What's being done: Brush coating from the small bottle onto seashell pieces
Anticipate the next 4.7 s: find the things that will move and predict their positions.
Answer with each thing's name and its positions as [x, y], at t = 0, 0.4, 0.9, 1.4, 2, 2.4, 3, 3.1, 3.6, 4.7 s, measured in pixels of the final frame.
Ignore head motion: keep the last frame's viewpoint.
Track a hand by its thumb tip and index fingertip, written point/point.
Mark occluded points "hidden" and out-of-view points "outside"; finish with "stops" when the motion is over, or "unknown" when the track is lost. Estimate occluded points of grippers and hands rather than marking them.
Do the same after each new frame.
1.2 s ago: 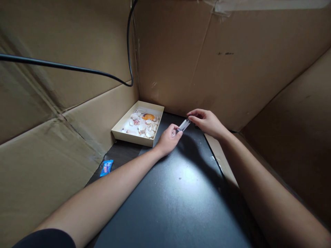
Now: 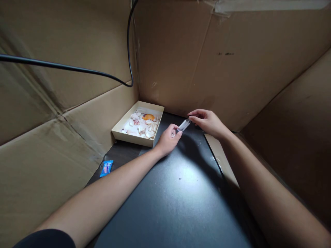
black bottle cap with brush: [190, 119] [190, 120] [190, 120] [190, 119] [190, 120] [189, 119] [189, 120] [188, 120] [188, 120] [185, 113]
right hand: [189, 118]/[187, 117] [190, 118]/[186, 117] [189, 116]/[188, 119] [188, 118]/[187, 116] [189, 114]/[187, 116] [190, 117]/[187, 115] [190, 119]/[185, 118] [190, 120]/[186, 118] [189, 118]/[185, 117] [189, 107]/[191, 108]

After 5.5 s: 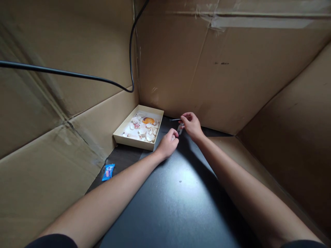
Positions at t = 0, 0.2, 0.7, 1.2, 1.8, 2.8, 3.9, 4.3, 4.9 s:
black bottle cap with brush: [178, 119] [180, 118] [188, 130] [186, 134] [186, 135] [185, 136] [186, 136] stops
left hand: [175, 140]/[177, 138] [174, 141]/[176, 134] [175, 139]/[176, 131] [177, 138]/[178, 132] [177, 139]/[179, 133] [178, 140]/[179, 134] [180, 138]/[179, 132] stops
right hand: [180, 116]/[183, 116] [183, 115]/[185, 115] [191, 125]/[189, 128] [188, 132]/[186, 132] [187, 137]/[188, 133] [186, 138]/[188, 134] [187, 137]/[189, 133] stops

